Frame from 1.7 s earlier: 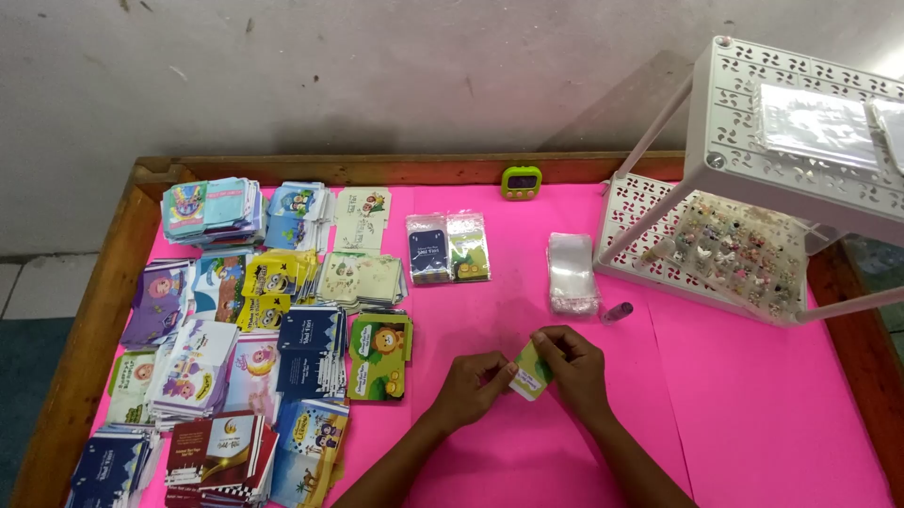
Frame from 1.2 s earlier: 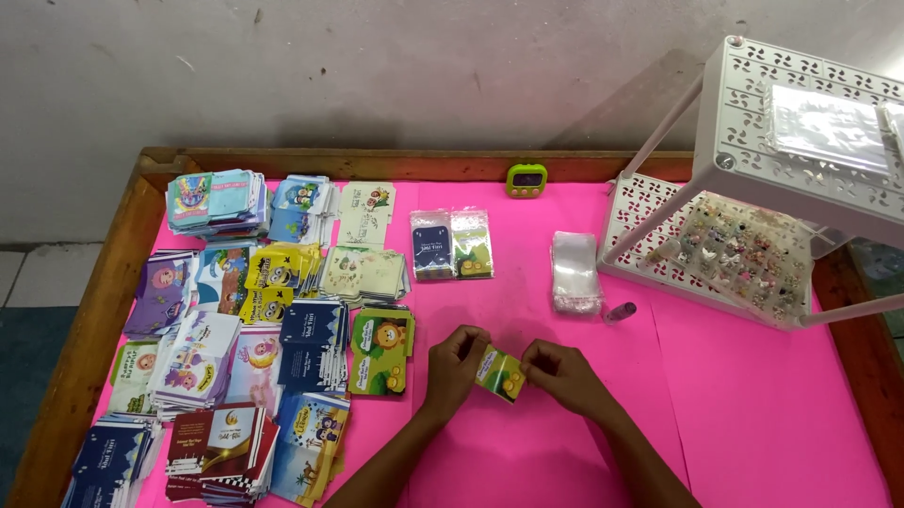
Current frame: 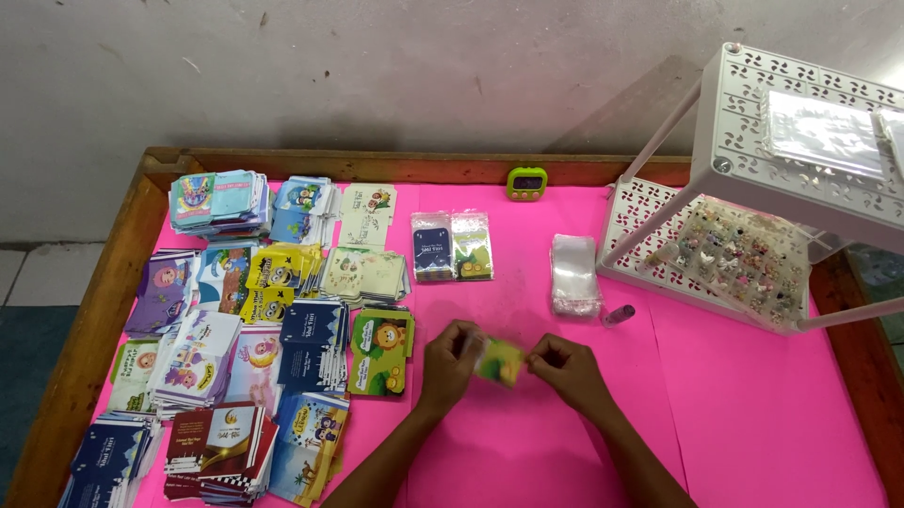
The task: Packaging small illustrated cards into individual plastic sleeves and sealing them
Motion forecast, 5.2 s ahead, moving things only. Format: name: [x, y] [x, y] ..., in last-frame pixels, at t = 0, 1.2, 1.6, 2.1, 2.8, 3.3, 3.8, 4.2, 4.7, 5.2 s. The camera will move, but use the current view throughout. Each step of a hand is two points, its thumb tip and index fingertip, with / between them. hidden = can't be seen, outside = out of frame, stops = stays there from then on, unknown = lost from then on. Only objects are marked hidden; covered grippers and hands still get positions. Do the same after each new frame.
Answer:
green lion card envelope: [499, 363] [517, 331] [533, 347] [511, 336] [524, 357] [526, 355] [526, 355] [521, 357] [539, 339] [522, 352]
clear plastic sleeve: hidden hidden hidden hidden [573, 273] [554, 281] [498, 313] [480, 322] [475, 321] [494, 332]
left hand: [482, 336]/[483, 341] [498, 347]/[498, 346] [513, 361]/[511, 364] [498, 349]/[499, 343] [496, 361]/[511, 347] [496, 349]/[500, 334] [492, 341]/[485, 316] [476, 332]/[475, 313] [478, 332]/[479, 315] [489, 340]/[489, 318]
right hand: [530, 361]/[530, 367] [519, 356]/[519, 346] [535, 338]/[528, 339] [571, 317]/[571, 298] [557, 321]/[570, 293] [550, 325]/[559, 298] [505, 372]/[496, 340] [519, 369]/[527, 336] [541, 340]/[548, 324] [524, 353]/[531, 337]

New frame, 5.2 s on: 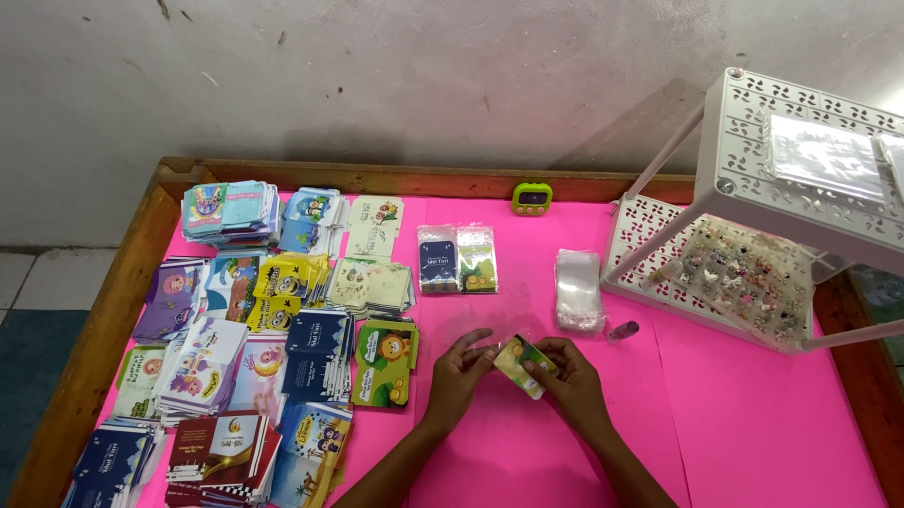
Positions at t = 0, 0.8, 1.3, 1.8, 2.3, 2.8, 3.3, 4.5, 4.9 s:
green lion card envelope: [525, 365] [509, 351] [518, 349] [518, 348] [515, 347] [515, 348] [500, 349] [517, 336] [488, 274]
clear plastic sleeve: [497, 344] [509, 347] [520, 345] [524, 353] [523, 353] [526, 355] [513, 351] [518, 334] [488, 267]
left hand: [493, 353]/[493, 331] [504, 364]/[492, 334] [497, 358]/[497, 356] [495, 358]/[496, 357] [508, 370]/[503, 373] [507, 370]/[501, 371] [484, 351]/[483, 347] [503, 365]/[500, 345] [503, 370]/[502, 370]
right hand: [527, 366]/[534, 351] [532, 368]/[531, 344] [534, 361]/[536, 356] [531, 367]/[531, 352] [524, 369]/[532, 354] [526, 369]/[538, 357] [554, 346]/[544, 349] [539, 349]/[534, 346] [504, 288]/[509, 284]

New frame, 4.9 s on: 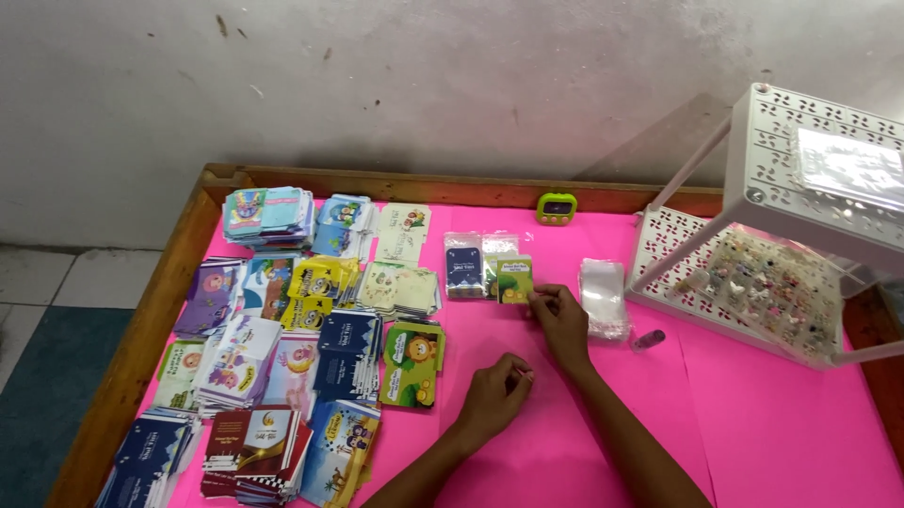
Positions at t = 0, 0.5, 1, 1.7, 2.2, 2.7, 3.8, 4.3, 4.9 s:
green lion card with white back and flaps: [411, 365] [411, 365] [411, 365] [411, 365] [411, 365] [408, 361] [518, 401] [523, 362] [525, 375]
left hand: [529, 375]/[527, 375] [530, 376]/[530, 373] [532, 378]/[530, 373] [537, 397]/[524, 403] [530, 391]/[529, 387] [453, 349]/[420, 337] [516, 365]/[517, 358] [509, 352]/[501, 326] [506, 357]/[513, 346]
right hand: [530, 294]/[534, 292] [514, 284]/[521, 287] [524, 282]/[523, 277] [529, 341]/[528, 344] [530, 362]/[526, 363] [524, 366]/[521, 361] [527, 366]/[524, 351] [549, 348]/[553, 346] [541, 359]/[546, 368]

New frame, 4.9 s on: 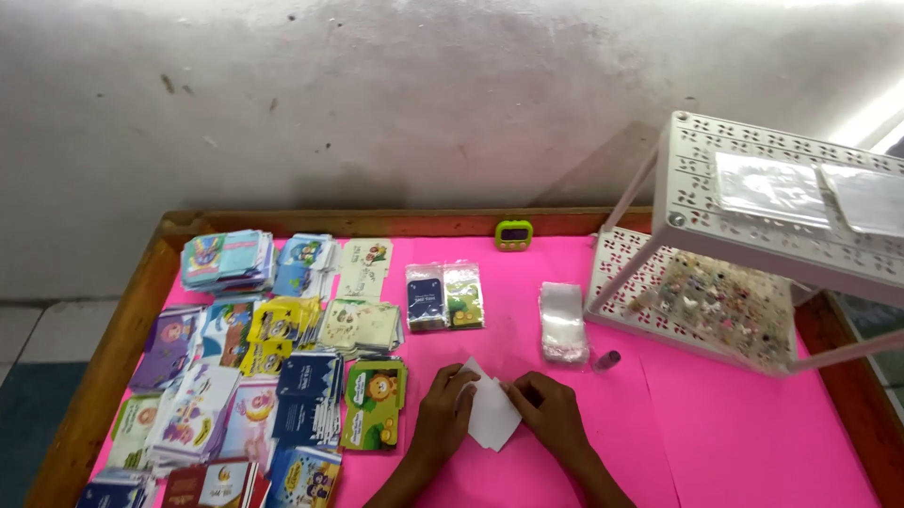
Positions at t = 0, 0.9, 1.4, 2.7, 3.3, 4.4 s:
small purple glue pen: [606, 361] [617, 364] [533, 387] [534, 433] [514, 398] [514, 466]
left hand: [470, 389]/[477, 377] [486, 406]/[488, 398] [487, 408]/[492, 398] [478, 430]/[494, 403] stops
right hand: [505, 389]/[511, 398] [606, 358]/[620, 364] [526, 390]/[524, 369] [522, 433]/[529, 429] [506, 398]/[511, 393] [501, 469]/[508, 461]

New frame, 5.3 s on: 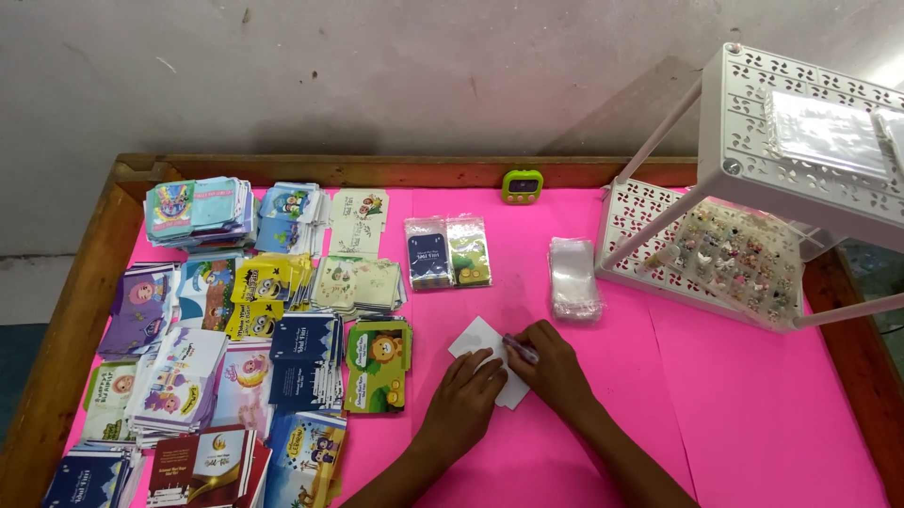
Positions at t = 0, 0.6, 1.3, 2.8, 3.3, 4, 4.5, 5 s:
small purple glue pen: [521, 350] [518, 347] [545, 390] [529, 355] [534, 355] [568, 372] [539, 399] [540, 390]
left hand: [484, 386]/[503, 374] [485, 387]/[502, 376] [497, 385]/[499, 357] [535, 499]/[548, 478] unknown
right hand: [511, 352]/[519, 347] [507, 348]/[515, 346] [529, 389]/[540, 389] [517, 356]/[523, 347] [520, 356]/[527, 348] [549, 370]/[556, 359] [526, 403]/[533, 393] [526, 390]/[535, 385]

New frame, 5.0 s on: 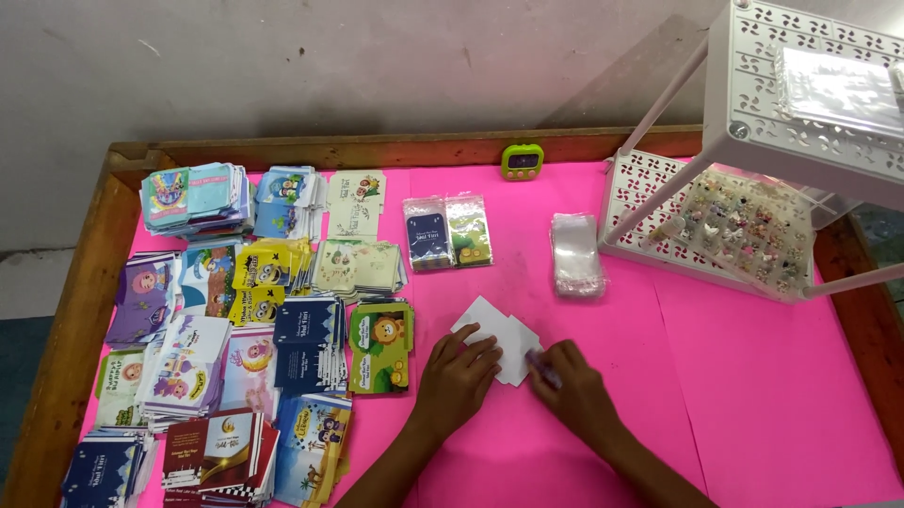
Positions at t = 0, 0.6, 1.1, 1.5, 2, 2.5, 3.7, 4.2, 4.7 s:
green lion card with white back and flaps: [496, 340] [493, 340] [494, 339] [512, 354] stops
small purple glue pen: [544, 370] [535, 345] [541, 350] [615, 297] [628, 272] stops
left hand: [495, 363]/[500, 352] [496, 365]/[500, 353] [496, 366]/[500, 353] [483, 375]/[512, 360] [520, 407]/[517, 365] [513, 382]/[516, 366] [502, 385]/[515, 381] stops
right hand: [530, 370]/[539, 365] [526, 344]/[533, 339] [530, 350]/[541, 346] [609, 299]/[610, 281] [616, 276]/[633, 263] [605, 323]/[610, 319] [531, 385]/[535, 379] [531, 387]/[535, 380] [534, 377]/[535, 369]

